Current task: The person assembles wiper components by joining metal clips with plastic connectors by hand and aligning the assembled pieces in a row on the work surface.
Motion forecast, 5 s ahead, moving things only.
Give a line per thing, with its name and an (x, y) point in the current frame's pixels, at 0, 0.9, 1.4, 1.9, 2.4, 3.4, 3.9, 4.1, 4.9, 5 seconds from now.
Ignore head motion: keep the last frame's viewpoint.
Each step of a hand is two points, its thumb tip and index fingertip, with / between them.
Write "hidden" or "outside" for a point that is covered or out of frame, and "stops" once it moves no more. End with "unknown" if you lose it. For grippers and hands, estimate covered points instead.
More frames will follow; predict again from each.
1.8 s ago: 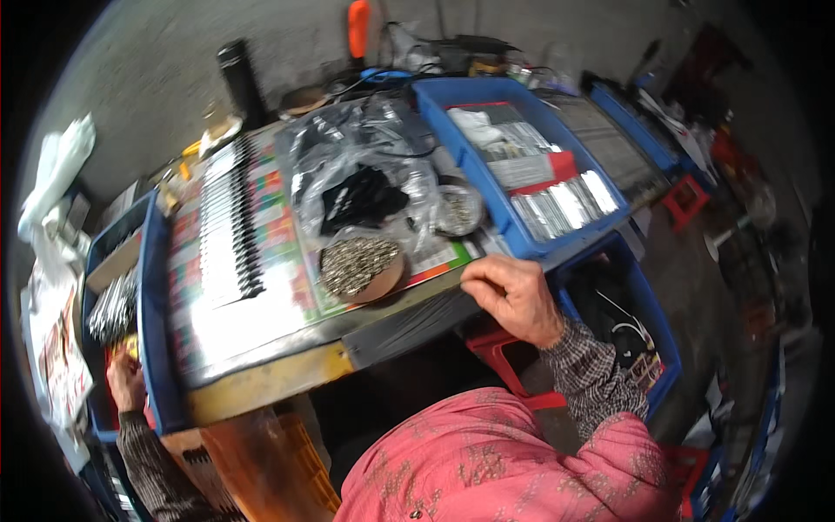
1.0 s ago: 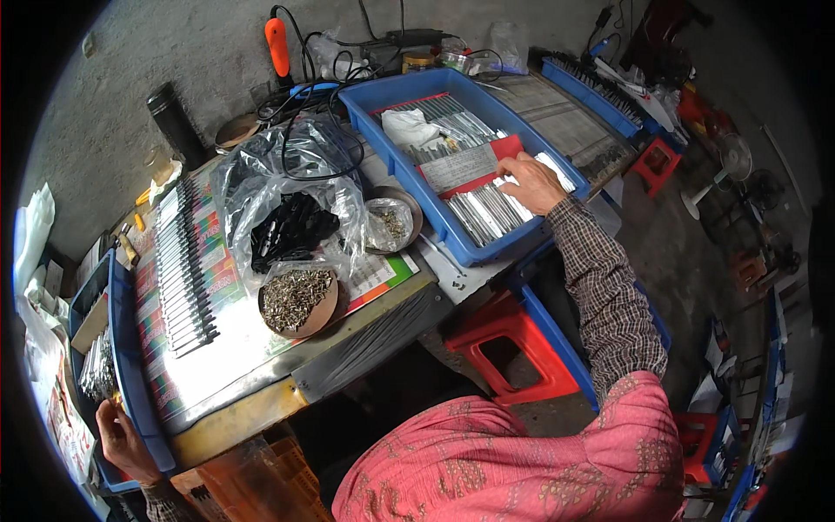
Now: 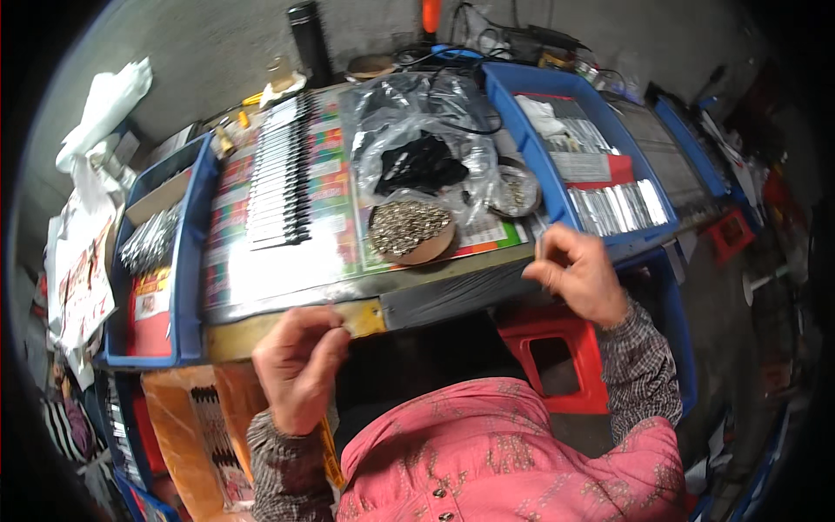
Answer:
flat silver metal clip: (334, 324) (417, 342) (420, 343) (420, 343) (415, 334) (423, 334) (406, 330) (402, 331) (411, 339) (416, 340)
flat silver metal clip: (539, 248) (428, 343) (428, 343) (426, 342) (423, 333) (427, 334) (409, 332) (404, 333) (414, 343) (419, 344)
black plastic connector: hidden hidden hidden hidden hidden hidden hidden hidden (470, 251) (469, 273)
left hand: (337, 330)/(336, 322) (418, 355)/(421, 342) (421, 356)/(424, 345) (422, 354)/(425, 343) (418, 344)/(420, 334) (429, 345)/(420, 332) (406, 338)/(401, 328) (401, 341)/(396, 330) (412, 350)/(407, 339) (416, 351)/(411, 339)
right hand: (525, 270)/(544, 265) (417, 373)/(403, 324) (419, 376)/(405, 326) (418, 374)/(403, 318) (414, 369)/(398, 311) (428, 337)/(426, 325) (463, 192)/(470, 187) (461, 203)/(468, 195) (472, 259)/(469, 239) (473, 282)/(466, 264)

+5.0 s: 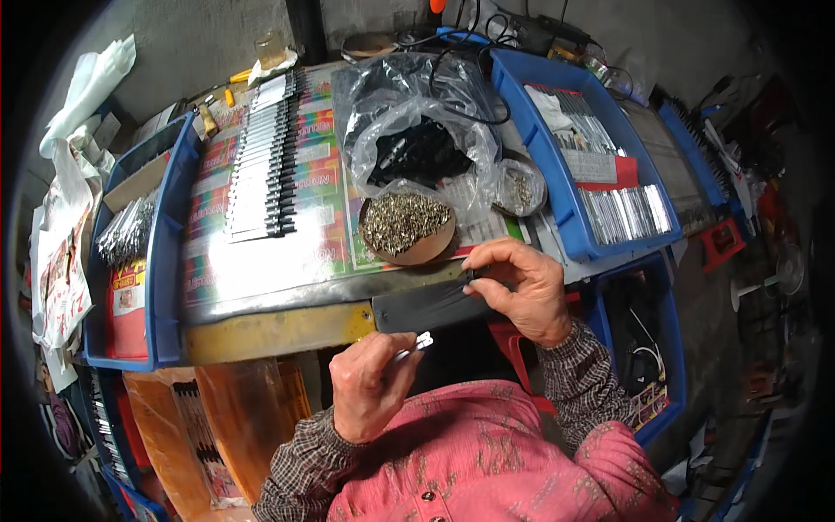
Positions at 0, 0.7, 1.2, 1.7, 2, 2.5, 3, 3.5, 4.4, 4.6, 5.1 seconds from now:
flat silver metal clip: (414, 345) (418, 365) (422, 376) (420, 384) (416, 387) (419, 393) (425, 393) (422, 384) (388, 354) stops
flat silver metal clip: (416, 348) (420, 368) (423, 378) (421, 386) (418, 389) (421, 395) (426, 395) (423, 385) (389, 357) stops
black plastic connector: (474, 274) (444, 345) (439, 366) (438, 375) (434, 379) (435, 385) (439, 388) (436, 379) (404, 348) stops
left hand: (413, 355)/(408, 344) (416, 371)/(418, 356) (427, 379)/(428, 366) (423, 390)/(423, 378) (419, 393)/(422, 379) (427, 397)/(424, 385) (429, 399)/(424, 385) (423, 392)/(419, 378) (393, 357)/(386, 349) stops
right hand: (476, 284)/(471, 265) (452, 345)/(453, 328) (448, 366)/(449, 356) (440, 385)/(433, 362) (433, 389)/(430, 368) (436, 389)/(433, 372) (439, 396)/(434, 379) (436, 385)/(433, 369) (442, 261)/(443, 221) (439, 267)/(441, 227) (442, 262)/(442, 234)

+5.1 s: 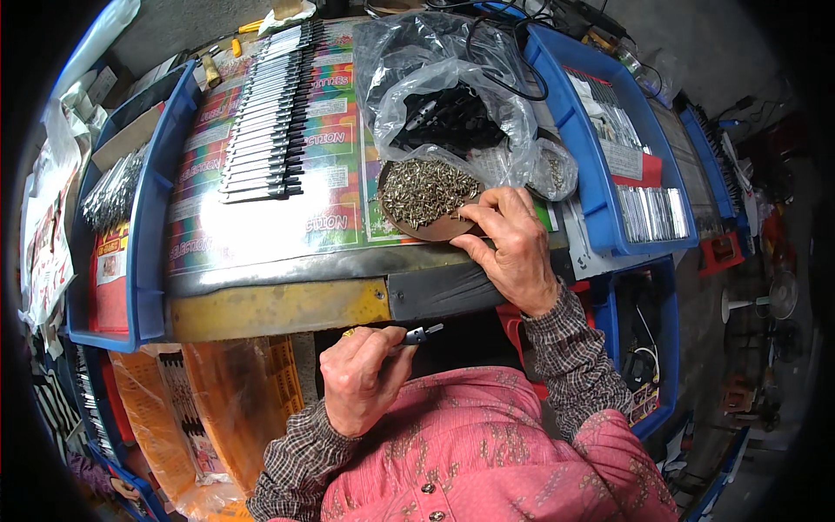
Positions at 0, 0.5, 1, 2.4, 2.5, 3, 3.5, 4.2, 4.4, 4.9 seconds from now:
black plastic connector: (419, 335) (418, 336) (421, 336) (425, 351) (424, 351) (431, 343) (436, 336) (415, 326) (416, 328) (422, 338)
small metal screw: hidden (457, 231) (459, 236) (427, 349) hidden hidden hidden hidden hidden hidden
small metal screw: hidden hidden hidden hidden hidden hidden hidden (448, 235) (450, 236) (437, 312)
left hand: (405, 344)/(400, 335) (406, 347)/(401, 339) (407, 347)/(402, 339) (417, 361)/(416, 346) (412, 360)/(414, 347) (423, 358)/(425, 342) (418, 349)/(419, 337) (400, 341)/(397, 329) (400, 341)/(397, 329) (407, 349)/(401, 340)
right hand: (461, 241)/(466, 211) (466, 235)/(465, 222) (468, 234)/(465, 227) (440, 349)/(437, 339) (439, 355)/(434, 345) (436, 352)/(442, 339) (454, 290)/(461, 271) (456, 242)/(457, 222) (457, 237)/(461, 225) (444, 309)/(447, 302)

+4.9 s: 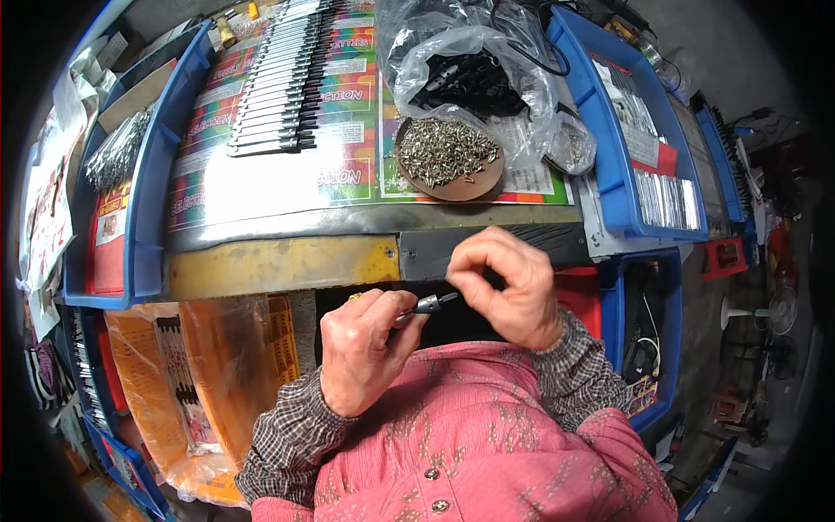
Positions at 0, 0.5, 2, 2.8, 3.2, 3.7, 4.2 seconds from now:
flat silver metal clip: (408, 312) hidden hidden (269, 108) (284, 34) hidden hidden
flat silver metal clip: (410, 315) hidden hidden (269, 111) (285, 37) hidden hidden
black plastic connector: (431, 303) (432, 309) (435, 300) (285, 104) (303, 33) (314, 24) hidden
small metal screw: (449, 275) (438, 304) hidden hidden hidden hidden hidden
left hand: (414, 314)/(409, 303) (420, 320)/(418, 307) (425, 312)/(423, 297) (277, 115)/(269, 104) (280, 46)/(288, 34) (297, 28)/(305, 23) (296, 27)/(305, 23)
right hand: (456, 272)/(459, 264) (445, 310)/(450, 299) (454, 303)/(452, 290) (478, 247)/(479, 231) (476, 267)/(471, 244) (476, 276)/(467, 254) (474, 272)/(467, 247)

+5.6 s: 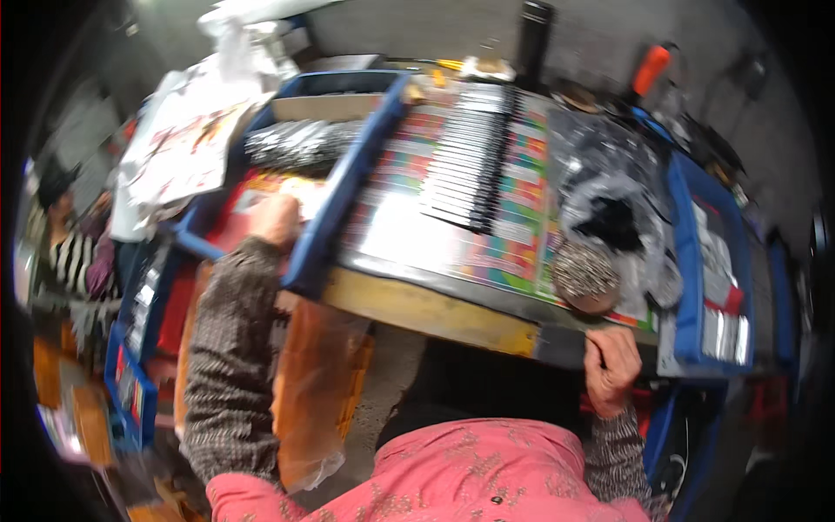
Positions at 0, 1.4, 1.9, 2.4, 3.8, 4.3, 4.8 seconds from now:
left hand: (296, 212)/(289, 220) (261, 192)/(258, 185) (265, 193)/(261, 189) (269, 192)/(265, 187) (258, 186)/(250, 183) (254, 185)/(246, 181) (247, 181)/(238, 175)
right hand: (591, 341)/(592, 334) (638, 375)/(645, 369) (553, 373)/(555, 361) (551, 376)/(553, 364) (483, 377)/(484, 369) (434, 340)/(430, 337) (393, 378)/(387, 377)

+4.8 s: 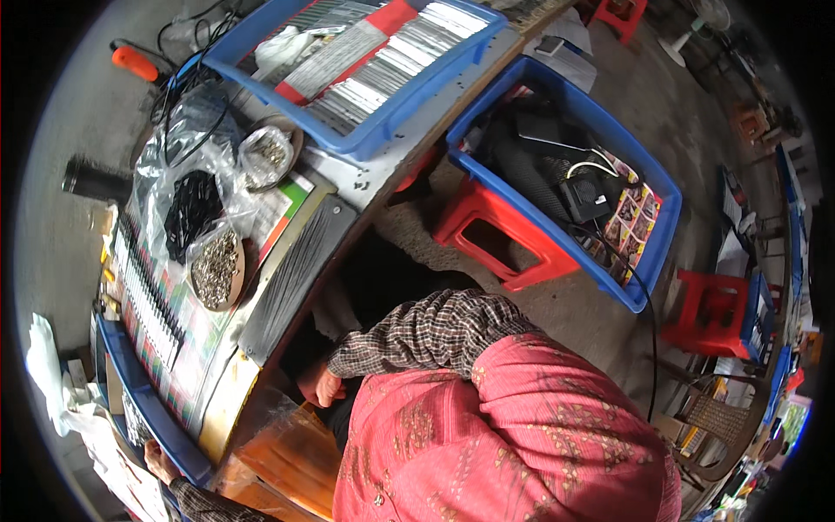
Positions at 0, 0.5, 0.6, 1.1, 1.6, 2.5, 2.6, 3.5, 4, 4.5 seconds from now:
flat silver metal clip: hidden hidden hidden hidden hidden (240, 388) (248, 381) (296, 371) (298, 358) (302, 354)
flat silver metal clip: hidden hidden hidden hidden hidden (382, 78) (373, 71) (306, 354) stops
left hand: (159, 438)/(155, 442) (152, 433)/(154, 439) (152, 441)/(153, 442) (145, 435)/(138, 428) (181, 403)/(174, 394) (240, 383)/(236, 376) (250, 380)/(242, 372) (293, 370)/(293, 360) (300, 364)/(301, 356) (307, 360)/(308, 349)
right hand: (325, 406)/(327, 407) (328, 373)/(327, 365) (329, 359)/(328, 350) (360, 91)/(361, 87) (369, 82)/(361, 77) (383, 85)/(399, 79) (369, 76)/(384, 71) (313, 377)/(285, 351) (318, 374)/(280, 346) (324, 373)/(282, 342)

